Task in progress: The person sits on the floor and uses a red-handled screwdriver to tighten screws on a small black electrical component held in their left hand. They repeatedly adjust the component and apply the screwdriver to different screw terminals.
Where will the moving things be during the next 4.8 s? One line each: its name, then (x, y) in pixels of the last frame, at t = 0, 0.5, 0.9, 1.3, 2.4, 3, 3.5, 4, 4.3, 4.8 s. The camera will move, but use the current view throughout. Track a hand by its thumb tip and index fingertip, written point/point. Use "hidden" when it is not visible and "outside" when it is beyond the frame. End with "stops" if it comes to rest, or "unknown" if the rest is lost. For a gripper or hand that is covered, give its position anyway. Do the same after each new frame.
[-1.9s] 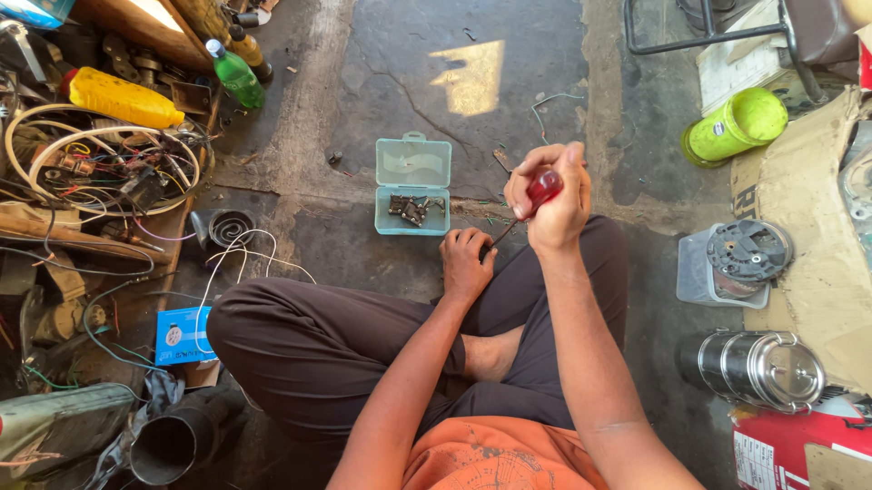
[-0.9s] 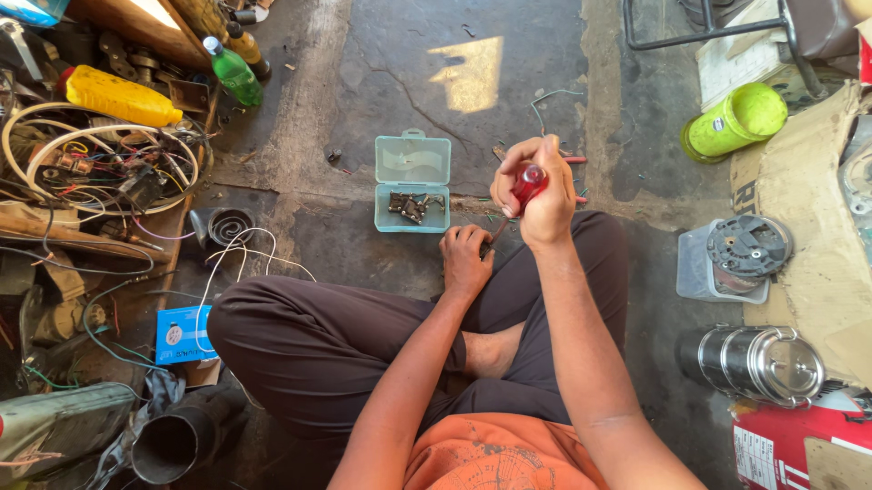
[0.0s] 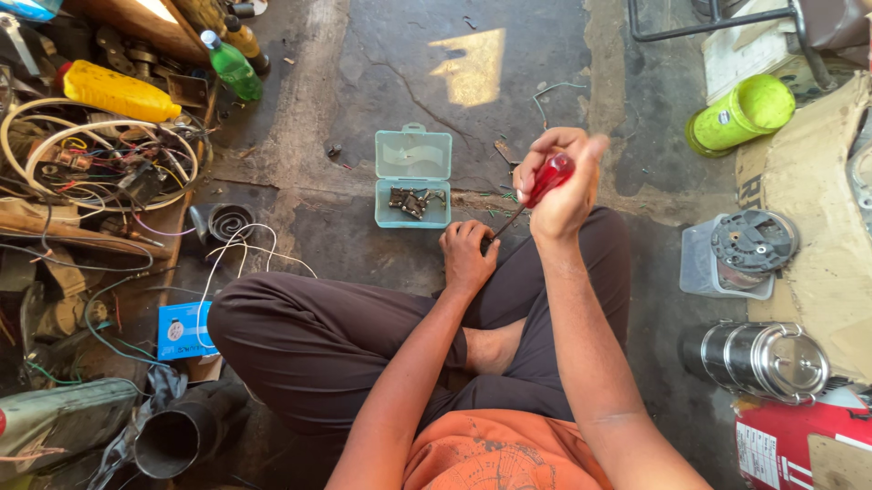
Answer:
red-handled screwdriver: (540, 189) (541, 187) (542, 191) (536, 193) (515, 193) (502, 196) (507, 205) (506, 200) (514, 191) (536, 187)
left hand: (496, 243)/(489, 236) (497, 244)/(489, 236) (498, 241)/(489, 232) (496, 239)/(485, 230) (495, 247)/(478, 217) (497, 246)/(479, 215) (497, 245)/(478, 218) (495, 244)/(468, 222) (492, 249)/(468, 229) (480, 270)/(467, 234)
right hand: (601, 142)/(547, 147) (614, 142)/(553, 144) (590, 167)/(547, 164) (583, 173)/(542, 172) (540, 151)/(523, 153) (521, 167)/(502, 168) (524, 179)/(510, 174) (525, 164)/(514, 165) (538, 154)/(509, 157) (576, 143)/(539, 160)

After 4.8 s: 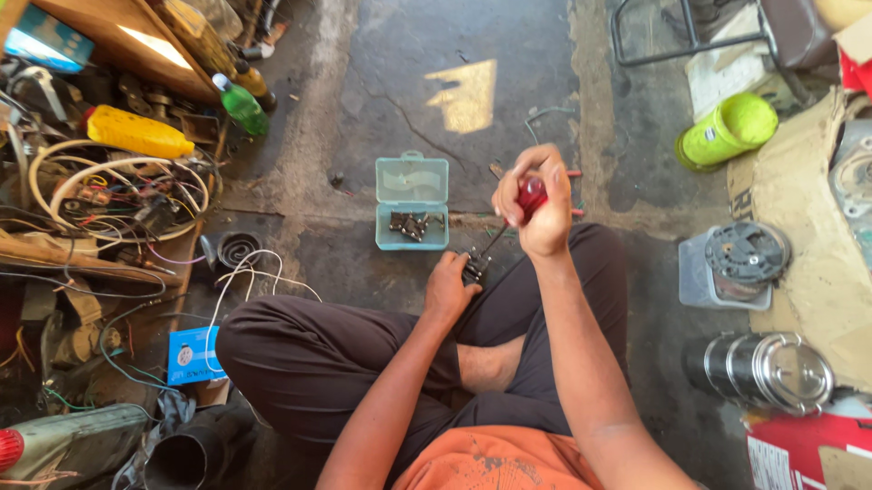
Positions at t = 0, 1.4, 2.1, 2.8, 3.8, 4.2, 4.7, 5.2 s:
red-handled screwdriver: (523, 207) (515, 212) (508, 210) (536, 203) (516, 217) (515, 220) (513, 220) (513, 226)
left hand: (479, 289)/(466, 254) (478, 289)/(464, 259) (478, 289)/(465, 259) (474, 265)/(466, 257) (483, 289)/(470, 257) stops
right hand: (558, 165)/(525, 181) (547, 168)/(518, 173) (545, 170)/(521, 180) (569, 164)/(546, 168) (552, 171)/(540, 173) (558, 181)/(538, 179) (548, 183)/(533, 181) (550, 190)/(518, 210)

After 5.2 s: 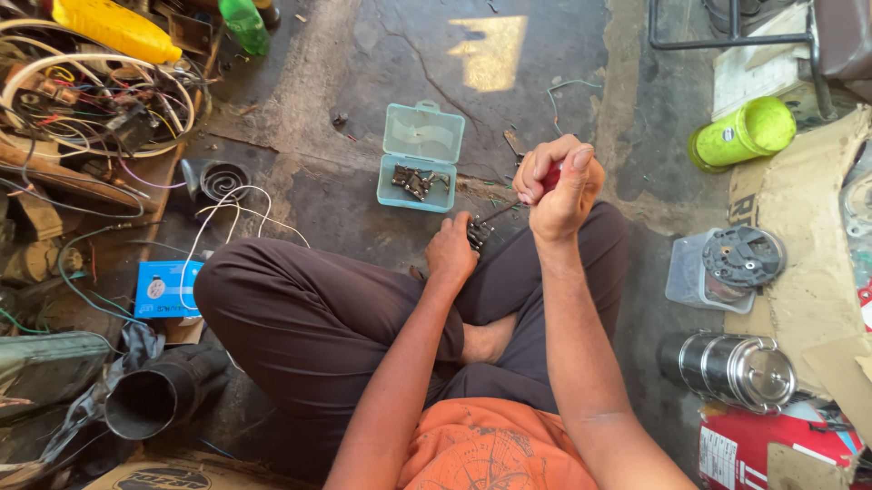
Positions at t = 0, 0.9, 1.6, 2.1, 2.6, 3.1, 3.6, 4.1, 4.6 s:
red-handled screwdriver: (540, 189) (537, 191) (514, 196) (512, 188) (512, 186) (515, 185) (506, 181) (501, 172) (510, 179)
right hand: (592, 153)/(546, 172) (589, 160)/(542, 176) (540, 148)/(541, 167) (541, 154)/(522, 159) (550, 153)/(529, 155) (554, 151)/(532, 156) (546, 134)/(527, 145) (522, 137)/(508, 134) (531, 135)/(509, 142)

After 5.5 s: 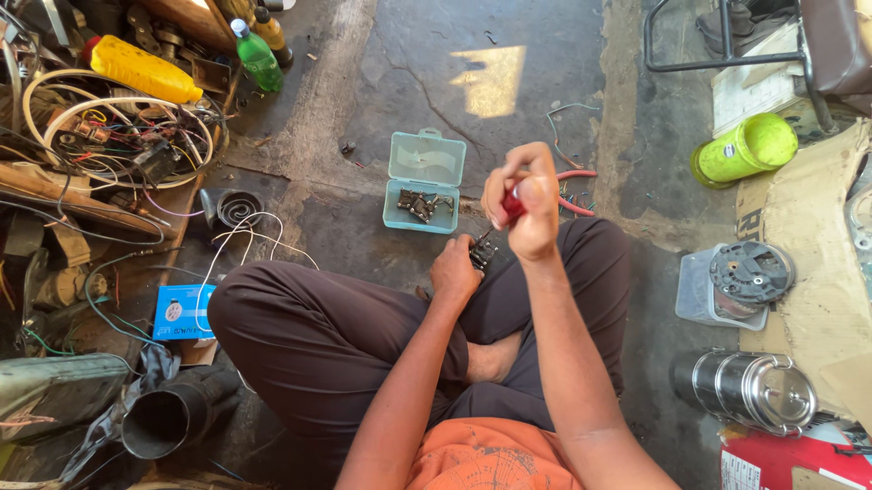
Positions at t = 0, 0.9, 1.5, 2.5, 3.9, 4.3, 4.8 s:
red-handled screwdriver: (507, 210) (508, 206) (518, 201) (508, 202) (520, 201) (535, 229) (537, 229)
right hand: (532, 169)/(510, 180) (538, 167)/(512, 175) (553, 167)/(536, 167) (541, 174)/(525, 172) (558, 168)/(518, 171) (583, 205)/(540, 216) (580, 208)/(538, 220)

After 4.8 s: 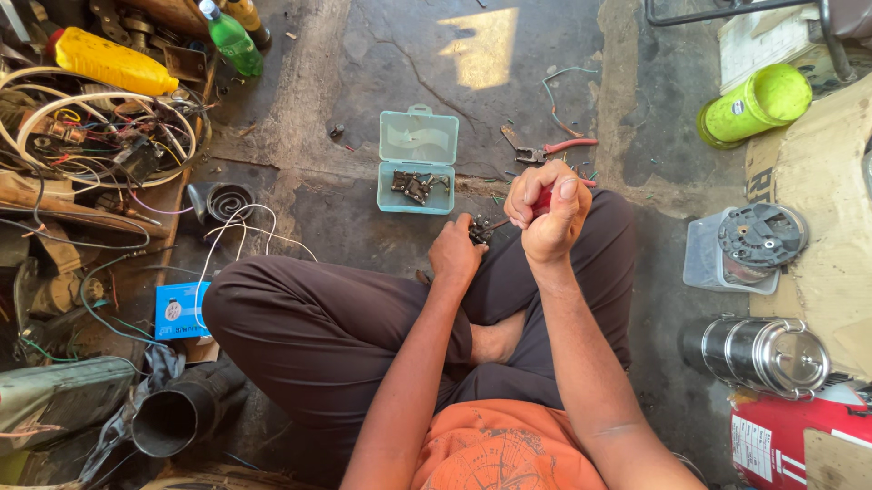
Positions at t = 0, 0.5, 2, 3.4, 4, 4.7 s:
red-handled screwdriver: (534, 207) (532, 207) (499, 206) (509, 202) (528, 219) (521, 208)
right hand: (577, 182)/(535, 196) (574, 181)/(536, 198) (509, 180)/(495, 203) (527, 173)/(514, 175) (558, 193)/(538, 223) (547, 183)/(524, 187)

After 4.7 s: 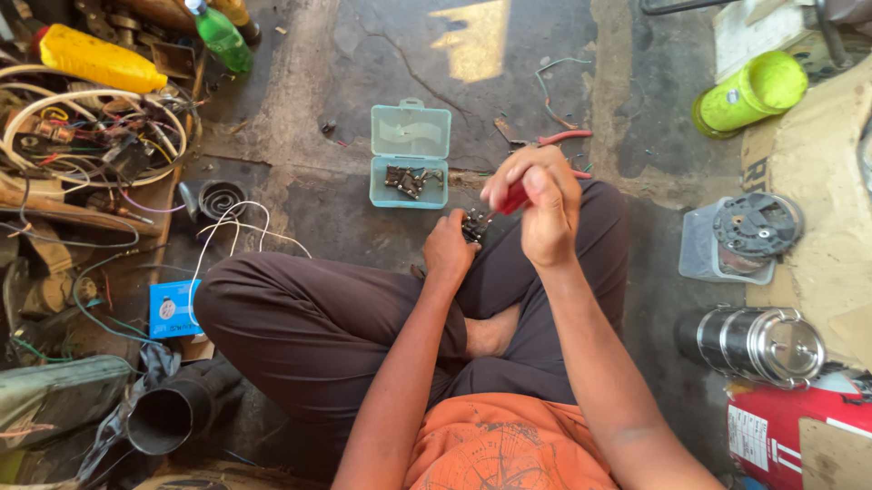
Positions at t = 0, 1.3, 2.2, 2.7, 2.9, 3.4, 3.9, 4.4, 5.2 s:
red-handled screwdriver: (510, 201) (526, 213) (498, 199) (517, 188) (516, 191) (510, 188) stops
right hand: (535, 176)/(512, 180) (543, 170)/(520, 220) (536, 169)/(510, 172) (546, 149)/(526, 155) (567, 148)/(524, 171) (553, 153)/(517, 169) (559, 150)/(514, 174) (550, 142)/(513, 161) (534, 165)/(517, 155)

